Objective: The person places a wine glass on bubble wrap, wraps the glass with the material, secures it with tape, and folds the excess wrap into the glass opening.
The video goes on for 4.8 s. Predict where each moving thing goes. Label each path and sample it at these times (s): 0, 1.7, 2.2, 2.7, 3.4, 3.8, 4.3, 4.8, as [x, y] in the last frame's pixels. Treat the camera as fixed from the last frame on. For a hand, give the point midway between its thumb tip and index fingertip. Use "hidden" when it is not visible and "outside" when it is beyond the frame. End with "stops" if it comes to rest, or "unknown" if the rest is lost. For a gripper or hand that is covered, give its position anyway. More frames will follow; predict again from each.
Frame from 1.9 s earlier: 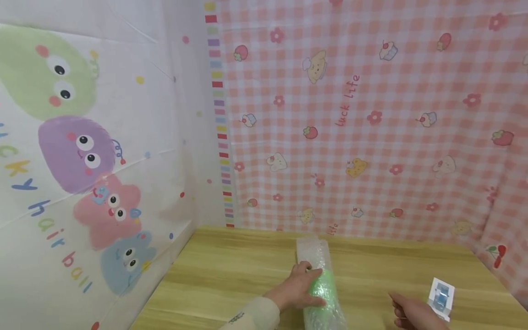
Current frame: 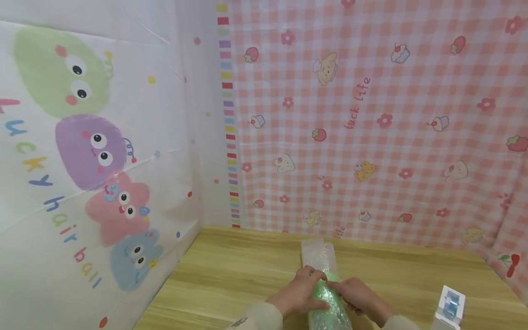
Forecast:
green glass in bubble wrap: [325, 291] [325, 291] [324, 289] [320, 290] [322, 291] [322, 286] [325, 277] [326, 268]
left hand: [326, 287] [321, 288] [321, 281] [314, 274] [310, 268] [315, 262] [317, 251] [315, 237]
right hand: [330, 283] [335, 296] [332, 297] [326, 287] [324, 287] [328, 276] [329, 260] [326, 252]

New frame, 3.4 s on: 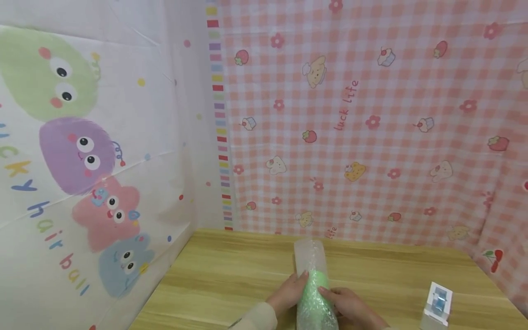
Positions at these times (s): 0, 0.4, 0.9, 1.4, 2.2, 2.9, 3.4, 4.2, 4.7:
green glass in bubble wrap: [314, 291] [315, 286] [317, 277] [318, 268] [319, 265] [317, 267] [316, 271] stops
left hand: [303, 268] [307, 263] [309, 251] [307, 238] [309, 231] [310, 234] [310, 239] [314, 245] [316, 238]
right hand: [316, 287] [320, 276] [320, 260] [317, 253] [320, 237] [315, 237] [314, 238] [320, 235] [316, 237]

